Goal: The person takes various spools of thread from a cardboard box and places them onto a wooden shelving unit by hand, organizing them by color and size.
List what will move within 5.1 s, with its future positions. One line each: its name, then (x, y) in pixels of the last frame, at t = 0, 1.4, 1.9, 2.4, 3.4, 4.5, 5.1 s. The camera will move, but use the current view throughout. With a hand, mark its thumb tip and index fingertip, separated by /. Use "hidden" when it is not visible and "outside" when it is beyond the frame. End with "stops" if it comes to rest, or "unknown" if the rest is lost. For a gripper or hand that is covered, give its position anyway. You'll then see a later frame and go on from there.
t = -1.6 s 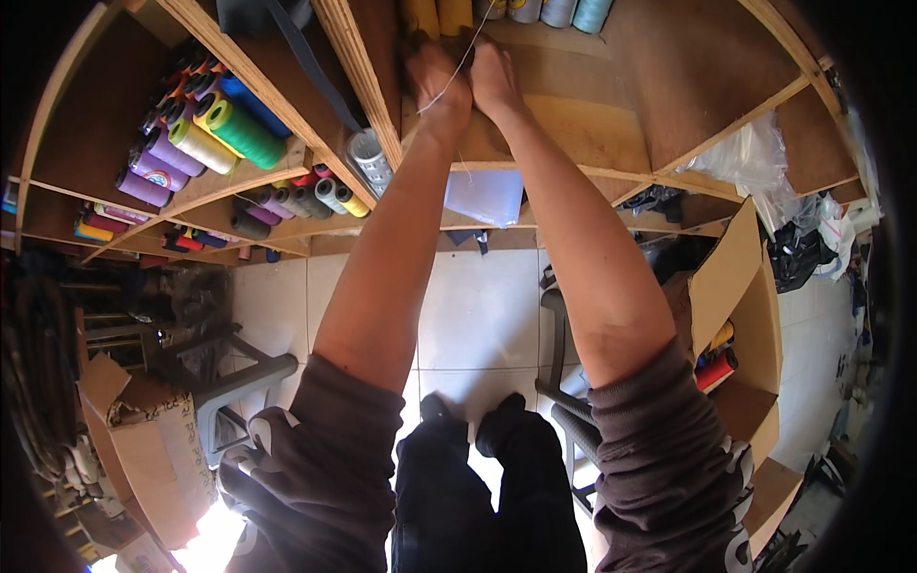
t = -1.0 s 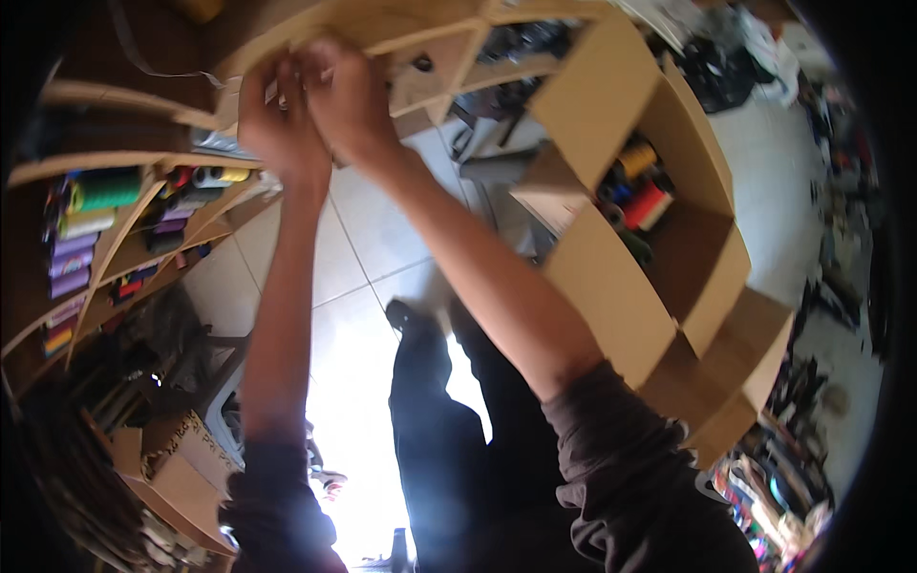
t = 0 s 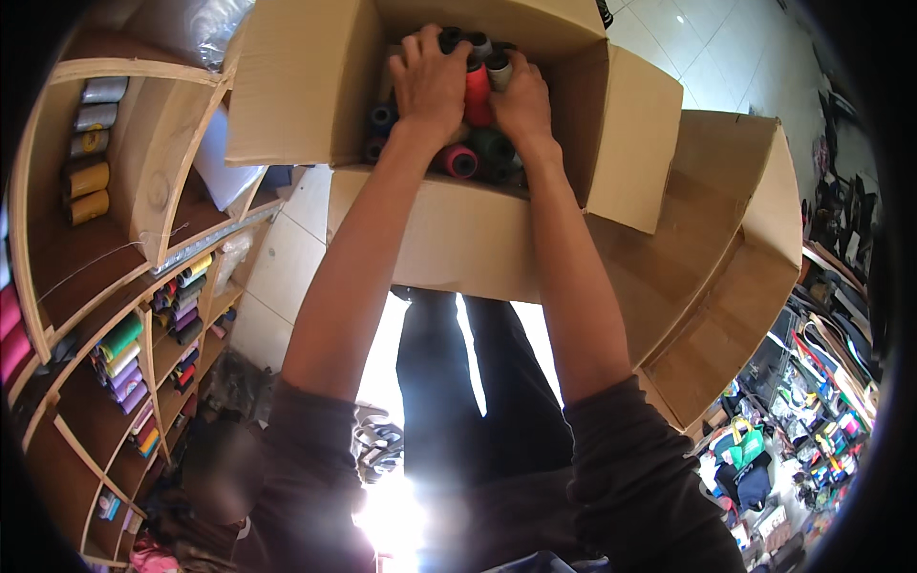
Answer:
red thread spool: (477, 92) (121, 169) (96, 154) stops
cream thread spool: (499, 72) (123, 139) (110, 123) (106, 126) (96, 133) stops
royal blue thread spool: hidden hidden hidden hidden hidden (118, 218) (120, 118)
plastic-wrapped mauve thread spool: hidden hidden hidden hidden (485, 81) (153, 172) (140, 74)
left hand: (456, 90)/(465, 50) (142, 155)/(123, 167) (119, 145)/(116, 157) (112, 172)/(112, 177) (451, 90)/(464, 64) (141, 202)/(109, 193) (145, 105)/(120, 122)
right hand: (495, 88)/(509, 54) (129, 153)/(119, 126) (128, 116)/(121, 104) (112, 152)/(110, 145) (489, 94)/(501, 76) (151, 205)/(148, 152) (138, 93)/(130, 64)

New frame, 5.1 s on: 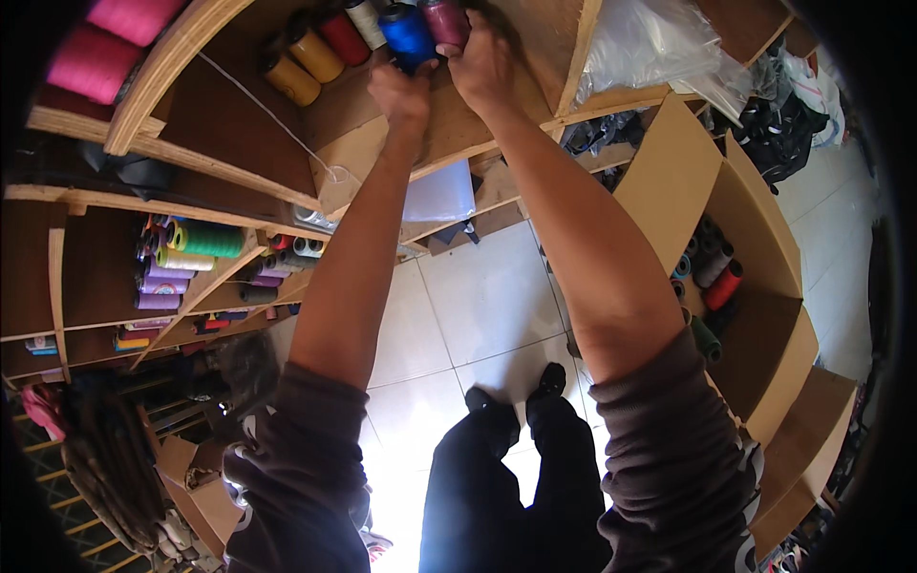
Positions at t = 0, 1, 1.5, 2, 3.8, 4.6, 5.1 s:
royal blue thread spool: (407, 37) (399, 12) stops
plastic-wrapped mauve thread spool: (446, 23) (447, 5) outside stops
grey thread spool: (714, 264) (714, 264) (714, 264) hidden (435, 7) hidden hidden
bright red thread spool: (722, 284) (722, 284) (722, 284) (712, 270) (462, 26) (476, 19) (474, 21)
left hand: (437, 54)/(396, 42) (434, 58)/(421, 57) (715, 320)/(712, 315) (713, 286)/(703, 235) (457, 24)/(454, 17) (453, 23)/(445, 17) (444, 34)/(442, 25)
right hand: (447, 36)/(468, 4) (412, 53)/(423, 46) (704, 322)/(696, 300) (706, 282)/(720, 283) (484, 54)/(495, 26) (473, 45)/(490, 39) (480, 24)/(496, 33)

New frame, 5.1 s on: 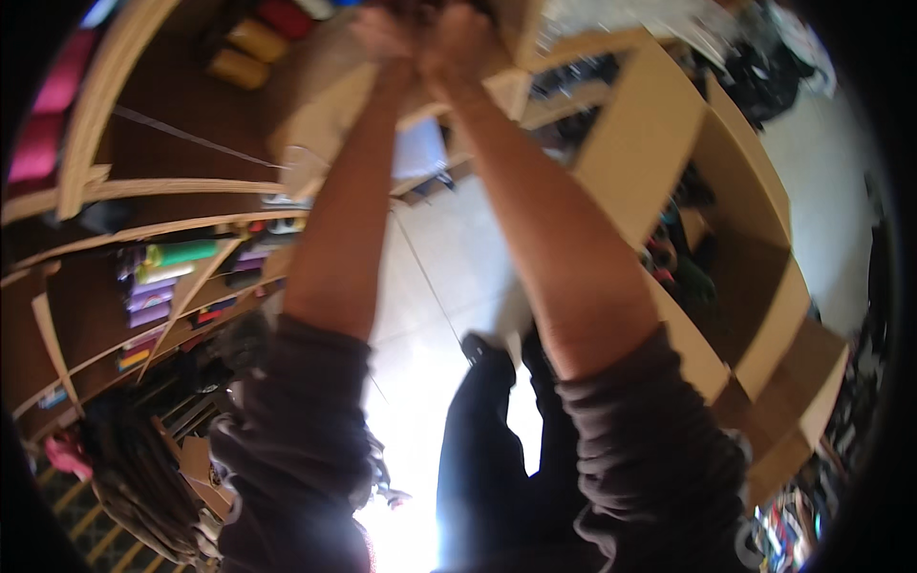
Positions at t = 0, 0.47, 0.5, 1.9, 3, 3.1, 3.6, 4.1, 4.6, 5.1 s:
dark grey thread spool: (688, 202) (688, 202) (688, 202) (704, 186) (391, 13) (375, 21) (394, 1) stops
dark brown thread spool: hidden (754, 230) (754, 230) (717, 208) (431, 2) (412, 9) outside outside stops
left hand: outside (620, 344)/(620, 319) (635, 342)/(635, 318) (694, 207)/(694, 168) (400, 17)/(369, 4) (408, 27)/(373, 11) (416, 9)/(385, 11) (417, 48)/(407, 46) (697, 294)/(700, 282) (669, 223)/(671, 199)
right hand: outside (622, 346)/(625, 324) (644, 347)/(647, 327) (703, 212)/(721, 203) (428, 6)/outside (427, 21)/(432, 2) (434, 11)/(439, 1) (426, 53)/(427, 39) (700, 301)/(701, 284) (678, 285)/(678, 274)

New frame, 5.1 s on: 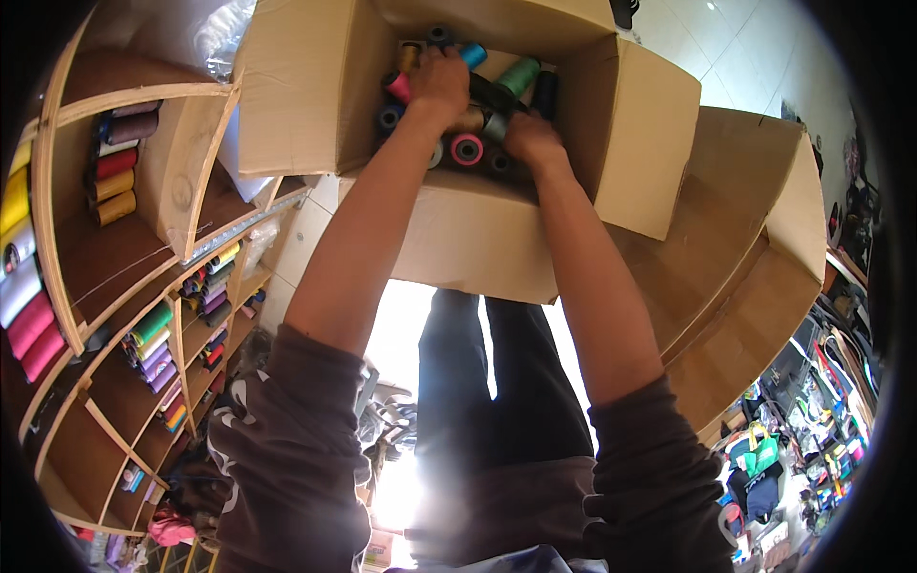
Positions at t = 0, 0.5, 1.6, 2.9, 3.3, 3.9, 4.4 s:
turquoise thread spool: (467, 57) (483, 60) (148, 168) (128, 164) stops
light grey thread spool: (497, 126) (506, 115) (137, 154) (130, 145) stops
pink thread spool: (400, 87) (400, 87) (400, 87) (400, 87) (400, 87) (427, 86) (446, 86)
left hand: (461, 88)/(453, 64) (458, 86)/(447, 62) (166, 164)/(150, 171) (151, 164)/(151, 166) (303, 307)/(295, 287) (445, 89)/(459, 73) (440, 87)/(437, 62)
right hand: (514, 137)/(517, 125) (517, 124)/(526, 115) (145, 161)/(136, 139) (156, 153)/(154, 141) (308, 296)/(301, 286) (463, 91)/(470, 81) (482, 159)/(463, 132)

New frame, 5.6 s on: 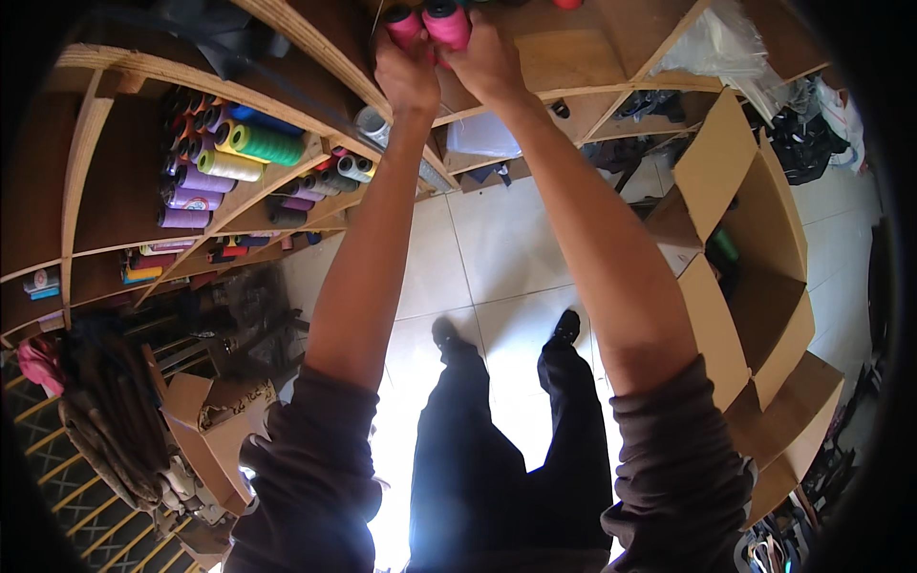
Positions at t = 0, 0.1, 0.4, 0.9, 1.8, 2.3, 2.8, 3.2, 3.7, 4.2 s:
pink thread spool: (405, 29) (387, 33) (401, 27) (385, 14) (389, 12) (389, 12) (389, 12) (389, 12) hidden hidden
pink thread spool: (446, 23) (422, 26) (428, 14) (419, 6) outside stops
black thread spool: (715, 251) (715, 251) (715, 251) (715, 251) (715, 251) (711, 258) (761, 240) (653, 109) (385, 32) hidden
navy thread spool: hidden hidden hidden hidden hidden (714, 270) (757, 253) (693, 127) (418, 23) hidden
left hand: (427, 36)/(402, 25) (423, 40)/(391, 27) (422, 45)/(401, 38) (408, 31)/(388, 32) (732, 243)/(729, 238) (699, 256)/(698, 253) (752, 256)/(758, 225) (653, 154)/(639, 91) (416, 49)/(395, 46) (388, 52)/(375, 63)
right hand: (438, 45)/(459, 23) (433, 36)/(443, 13) (441, 27)/(440, 7) (423, 32)/(427, 13) (767, 288)/(762, 277) (693, 271)/(693, 273) (744, 266)/(741, 254) (666, 169)/(685, 128) (433, 38)/(436, 10) (394, 25)/(409, 10)

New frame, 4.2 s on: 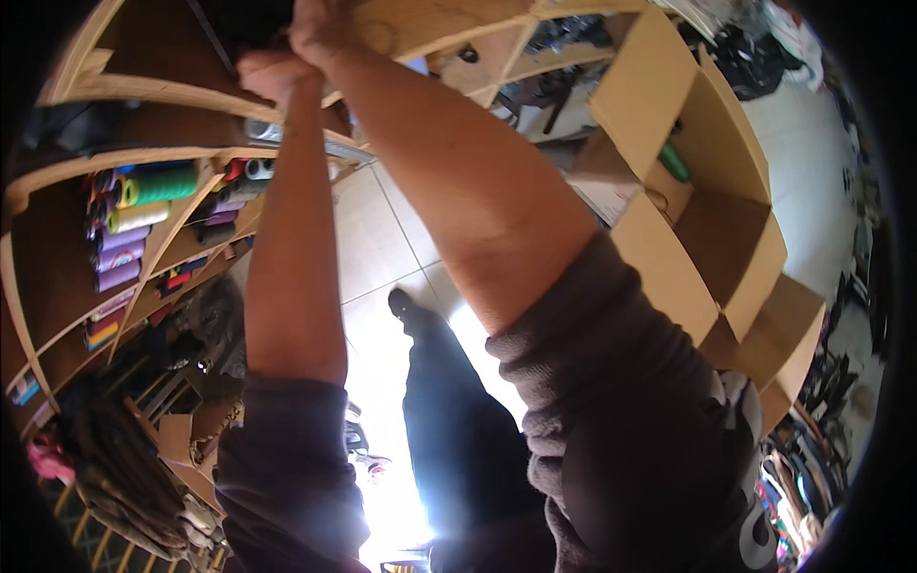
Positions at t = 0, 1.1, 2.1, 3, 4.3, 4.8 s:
blue thread spool: hidden hidden (719, 175) (309, 38) outside outside
pale green thread spool: (649, 212) (649, 212) (742, 218) (370, 14) outside outside
tan thread spool: (673, 209) (673, 209) (673, 209) (673, 209) (673, 209) (644, 202)
left hand: (295, 37)/(282, 52) (646, 156)/(649, 157) (709, 188)/(697, 150) (342, 40)/(305, 43) (580, 146)/(573, 135) (649, 185)/(642, 179)
right hand: (292, 10)/outside (672, 221)/(669, 203) (741, 205)/(724, 185) (361, 57)/(380, 8) (585, 168)/(593, 150) (678, 219)/(674, 217)

